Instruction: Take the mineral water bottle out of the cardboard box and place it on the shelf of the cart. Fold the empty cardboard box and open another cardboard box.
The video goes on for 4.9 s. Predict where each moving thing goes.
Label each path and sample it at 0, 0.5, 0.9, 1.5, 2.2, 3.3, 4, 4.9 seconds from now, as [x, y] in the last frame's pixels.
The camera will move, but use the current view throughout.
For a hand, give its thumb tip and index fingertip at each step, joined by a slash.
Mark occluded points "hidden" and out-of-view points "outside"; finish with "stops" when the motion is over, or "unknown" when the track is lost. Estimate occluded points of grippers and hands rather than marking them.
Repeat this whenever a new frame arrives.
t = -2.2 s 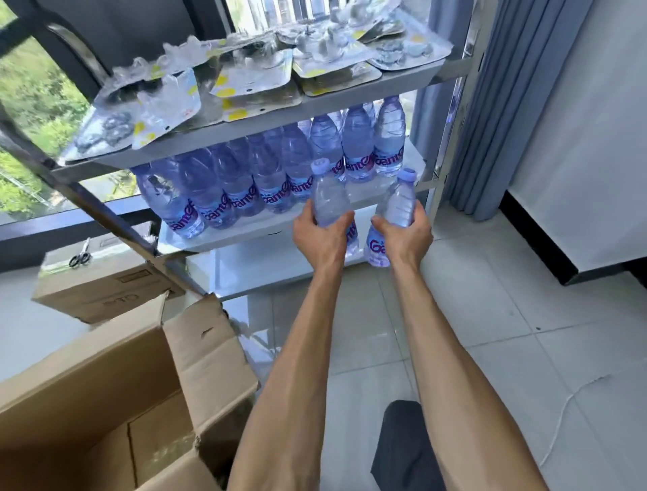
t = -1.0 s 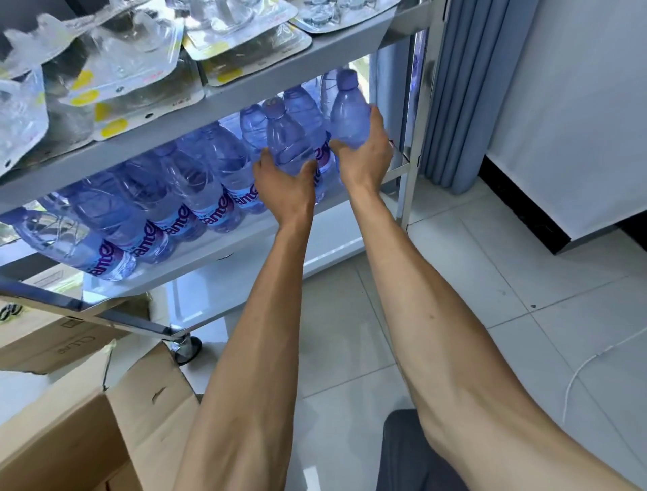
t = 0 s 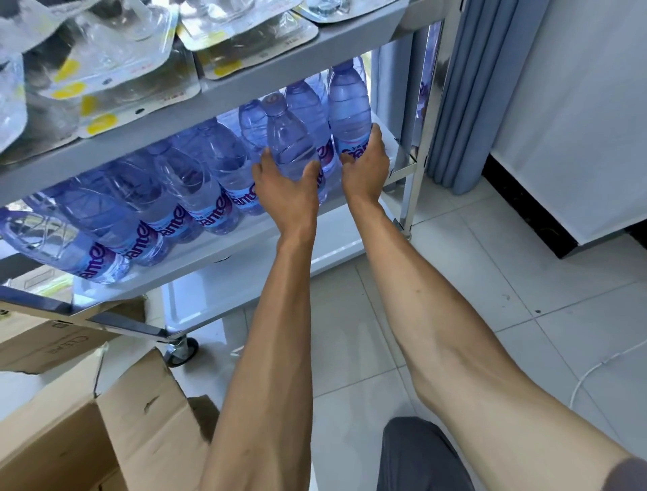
clear blue mineral water bottle: [293, 149] [293, 146] [297, 147] [308, 142] [307, 136] [304, 140] hidden hidden
large cardboard box with purple stripe: [86, 443] [86, 443] [86, 443] [86, 443] [86, 443] [86, 443] outside outside
left hand: [314, 158]/[275, 152] [323, 176]/[284, 164] [320, 181]/[292, 177] [324, 179]/[300, 165] [321, 167]/[304, 175] [202, 317]/[200, 303] [11, 477]/outside outside
right hand: [343, 153]/[362, 128] [344, 156]/[369, 136] [352, 169]/[370, 140] [346, 163]/[368, 138] [337, 145]/[367, 126] [297, 286]/[301, 268] [75, 424]/[66, 396] [44, 416]/[44, 392]

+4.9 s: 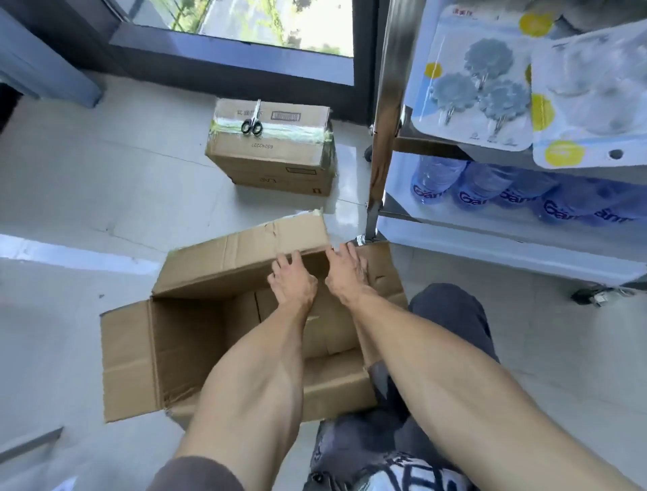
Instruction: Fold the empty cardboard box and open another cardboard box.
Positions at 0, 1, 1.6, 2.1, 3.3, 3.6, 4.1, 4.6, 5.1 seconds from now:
large cardboard box with purple stripe: [258, 329] [276, 316] [192, 286] [155, 248] [83, 208] [95, 217] [117, 267] [110, 257] [77, 216]
left hand: [301, 275]/[296, 259] [208, 362]/[211, 355] [85, 371]/[91, 366] [6, 287]/[20, 301] [74, 291]/[98, 279] [81, 257]/[111, 254] [79, 252]/[59, 238] [100, 246]/[74, 251] [77, 203]/[69, 197]
right hand: [332, 272]/[328, 251] [263, 425]/[265, 390] [164, 336]/[152, 327] [152, 241]/[186, 224] [24, 172]/[21, 142] [57, 205]/[42, 175] [123, 248]/[142, 226] [138, 253]/[173, 230] [124, 181]/[122, 162]

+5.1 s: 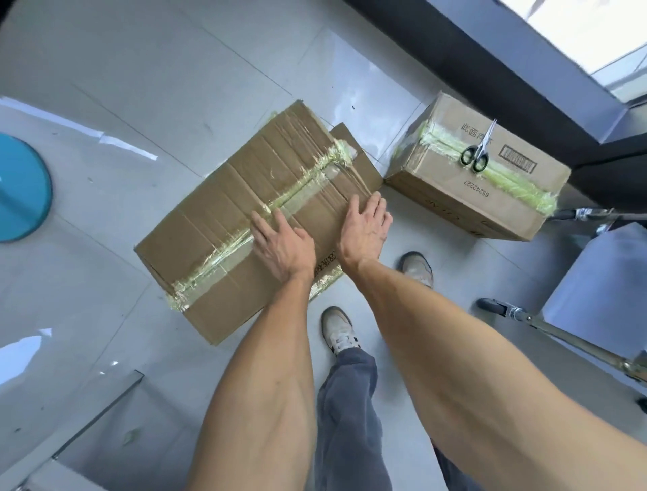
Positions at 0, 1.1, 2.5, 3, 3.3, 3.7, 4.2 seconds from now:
large cardboard box with purple stripe: [261, 223] [321, 191] [248, 218] [258, 221] [263, 220] stops
black-handled scissors: [478, 151] [478, 151] [219, 248] [199, 286] [204, 282] [217, 271] [212, 272]
left hand: [293, 231]/[274, 212] [461, 154]/[456, 153] [143, 281]/[137, 280] [184, 306]/[177, 309] [196, 307]/[173, 312] [197, 311]/[175, 312] [200, 307]/[167, 318]
right hand: [365, 230]/[361, 195] [482, 184]/[484, 164] [212, 249]/[205, 248] [185, 293]/[184, 285] [193, 300]/[185, 285] [202, 278]/[207, 276] [195, 277]/[204, 278]

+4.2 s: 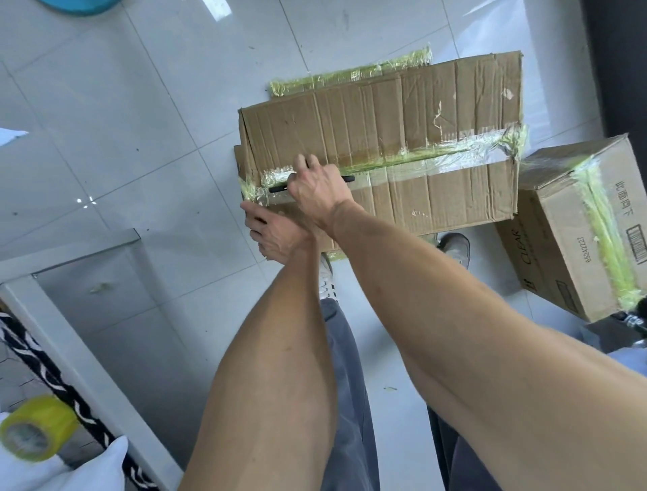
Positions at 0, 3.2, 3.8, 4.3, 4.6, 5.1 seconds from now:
large cardboard box with purple stripe: [382, 157] [383, 160] [373, 168] [371, 167] [372, 172] [368, 178]
black-handled scissors: [310, 184] [312, 182] [410, 175] [402, 168] [377, 174] [412, 177]
left hand: [276, 214]/[237, 205] [287, 222]/[255, 209] [294, 230]/[264, 209] [341, 200]/[333, 183] [338, 201]/[334, 201] [347, 213]/[333, 204]
right hand: [301, 181]/[303, 187] [295, 187]/[296, 186] [393, 173]/[386, 179] [393, 166]/[382, 169] [359, 172]/[352, 179] [399, 183]/[388, 188]

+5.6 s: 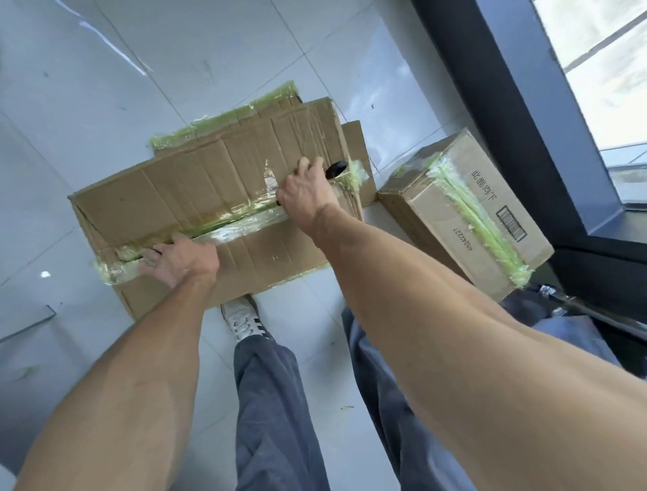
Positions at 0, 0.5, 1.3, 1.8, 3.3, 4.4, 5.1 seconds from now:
large cardboard box with purple stripe: [224, 211] [224, 201] [238, 190] [239, 191] [243, 192] [248, 195] [249, 198]
black-handled scissors: [313, 182] [344, 166] [340, 178] [319, 214] [336, 168] [354, 188] [369, 176]
left hand: [196, 248]/[179, 251] [266, 215]/[265, 204] [285, 186]/[258, 119] [266, 204]/[283, 134] [270, 195]/[271, 129] [282, 199]/[284, 118] [279, 195]/[280, 114]
right hand: [295, 194]/[298, 198] [348, 160]/[337, 158] [333, 184]/[338, 183] [310, 213]/[312, 219] [315, 179]/[349, 168] [346, 184]/[339, 194] [349, 177]/[346, 182]

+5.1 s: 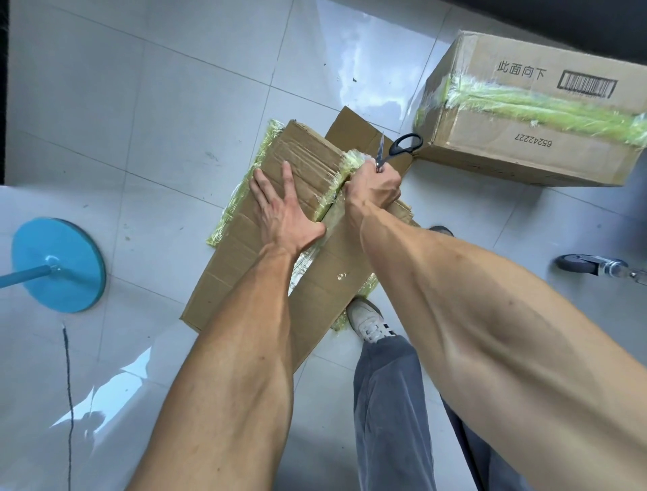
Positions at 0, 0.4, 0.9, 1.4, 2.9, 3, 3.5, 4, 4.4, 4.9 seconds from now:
black-handled scissors: [386, 158] [387, 174] [382, 158] [388, 154] [362, 211] [363, 217] [372, 208] [362, 193] [362, 191] [360, 181]
left hand: [321, 226]/[278, 162] [345, 198]/[297, 144] [335, 187]/[286, 152] [334, 196]/[299, 165] [308, 220]/[301, 212] [306, 235]/[277, 204] [320, 229]/[274, 177] [314, 231]/[275, 187] [312, 236]/[277, 194] [304, 237]/[277, 201]
right hand: [369, 171]/[369, 179] [379, 175]/[372, 184] [372, 164]/[362, 174] [394, 158]/[377, 175] [351, 218]/[380, 213] [347, 220]/[382, 219] [369, 234]/[380, 212] [369, 214]/[372, 197] [361, 211]/[374, 194] [381, 200]/[374, 181]

